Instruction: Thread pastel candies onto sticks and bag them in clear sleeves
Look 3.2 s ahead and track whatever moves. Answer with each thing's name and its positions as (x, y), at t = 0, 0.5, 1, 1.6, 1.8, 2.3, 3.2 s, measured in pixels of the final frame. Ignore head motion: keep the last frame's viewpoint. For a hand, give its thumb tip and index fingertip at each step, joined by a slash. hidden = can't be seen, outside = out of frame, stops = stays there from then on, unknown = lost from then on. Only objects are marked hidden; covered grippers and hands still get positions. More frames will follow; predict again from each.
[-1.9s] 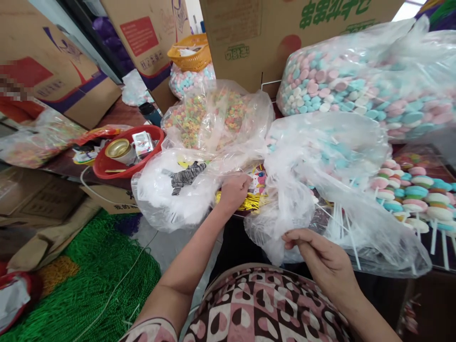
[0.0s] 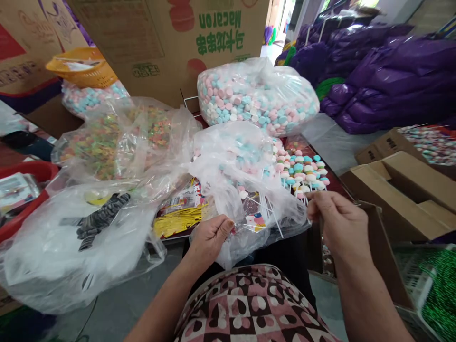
clear printed candy sleeve: (249, 223) (235, 207) (241, 208) (245, 222) (246, 216) (242, 222) (234, 235)
pastel candy skewer with blue top: hidden (319, 171) (334, 163) (338, 163) (324, 144) (305, 148) (249, 198)
left hand: (233, 219)/(225, 237) (218, 206)/(223, 220) (226, 208)/(228, 217) (237, 209)/(237, 218) (243, 213)/(240, 217) unknown
right hand: (315, 192)/(305, 195) (310, 189)/(307, 192) (332, 183)/(328, 189) (346, 174)/(343, 182) (330, 157)/(324, 160) (310, 153)/(307, 154) (254, 219)/(248, 210)

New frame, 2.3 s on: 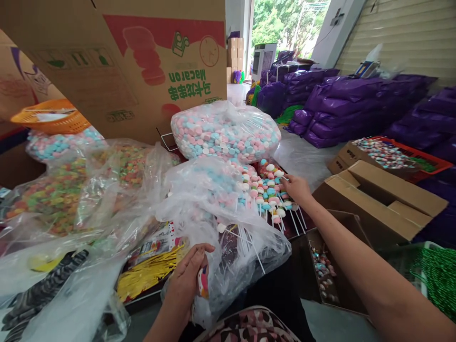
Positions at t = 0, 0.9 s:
clear printed candy sleeve: (217, 270) (208, 289)
pastel candy skewer with blue top: (276, 174) (224, 238)
right hand: (281, 178)/(280, 178) (229, 264)/(225, 251)

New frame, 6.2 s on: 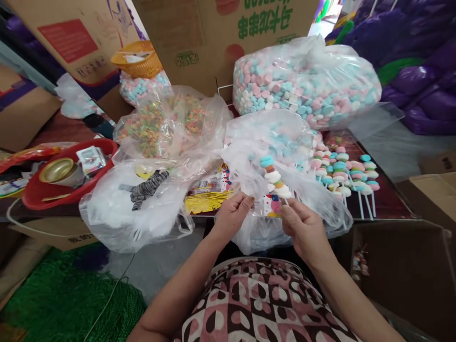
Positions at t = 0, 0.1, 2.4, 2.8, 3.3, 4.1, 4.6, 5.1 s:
clear printed candy sleeve: (266, 206) (272, 205) (253, 200) (253, 200) (254, 200) (255, 202) (254, 202) (256, 206)
pastel candy skewer with blue top: (275, 181) (275, 177) (291, 216) (292, 217) (294, 216) (294, 220) (293, 223) (298, 225)
left hand: (254, 195)/(251, 208) (262, 202)/(258, 204) (241, 188)/(235, 202) (241, 187)/(234, 201) (242, 187)/(234, 202) (244, 189)/(236, 202) stops
right hand: (280, 202)/(271, 198) (273, 202)/(269, 200) (309, 234)/(318, 243) (317, 233)/(309, 231) (318, 233)/(309, 229) (317, 235)/(307, 236) (317, 237)/(308, 239) (321, 240)/(312, 252)

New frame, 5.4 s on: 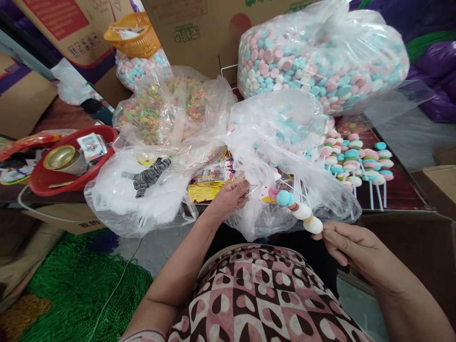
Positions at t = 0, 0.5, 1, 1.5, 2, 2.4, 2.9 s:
clear printed candy sleeve: (261, 194) (269, 195) (275, 203) (259, 184) (253, 181) (256, 184) (254, 186)
pastel candy skewer with blue top: (301, 212) (296, 167) (268, 180) (317, 160) (290, 198) (293, 198) (295, 201)
left hand: (249, 179)/(241, 193) (255, 181)/(249, 198) (264, 191)/(254, 207) (248, 173)/(243, 189) (241, 170)/(237, 185) (243, 171)/(238, 187) (240, 173)/(237, 191)
right hand: (321, 228)/(317, 242) (293, 194)/(289, 187) (270, 199)/(268, 190) (292, 184)/(286, 183) (311, 216)/(304, 217) (319, 221)/(315, 217) (325, 220)/(321, 214)

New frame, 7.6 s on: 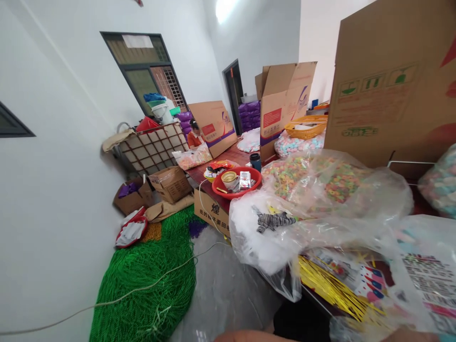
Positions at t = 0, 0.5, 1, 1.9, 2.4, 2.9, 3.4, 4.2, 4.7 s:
clear printed candy sleeve: hidden hidden (408, 297) (447, 298) (430, 308) outside outside outside (428, 308)
pastel candy skewer with blue top: hidden hidden outside (450, 341) (431, 336) outside outside outside (433, 314)

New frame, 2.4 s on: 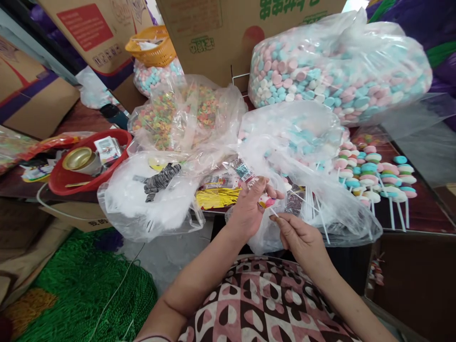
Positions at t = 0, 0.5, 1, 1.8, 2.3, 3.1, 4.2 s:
clear printed candy sleeve: (251, 181) (260, 171) (267, 175) (267, 178) (252, 180) (259, 178) (261, 182)
pastel candy skewer with blue top: (258, 193) (262, 174) (268, 177) (269, 181) (254, 182) (260, 181) (261, 182)
left hand: (268, 177)/(270, 183) (288, 195)/(297, 197) (283, 201)/(276, 212) (294, 199)/(295, 188) (286, 199)/(289, 211) (281, 197)/(291, 208) (251, 201)/(249, 209)
right hand: (277, 219)/(270, 220) (281, 205)/(280, 223) (288, 209)/(280, 219) (284, 215)/(283, 233) (283, 213)/(278, 225) (272, 225)/(273, 243) (261, 203)/(268, 179)

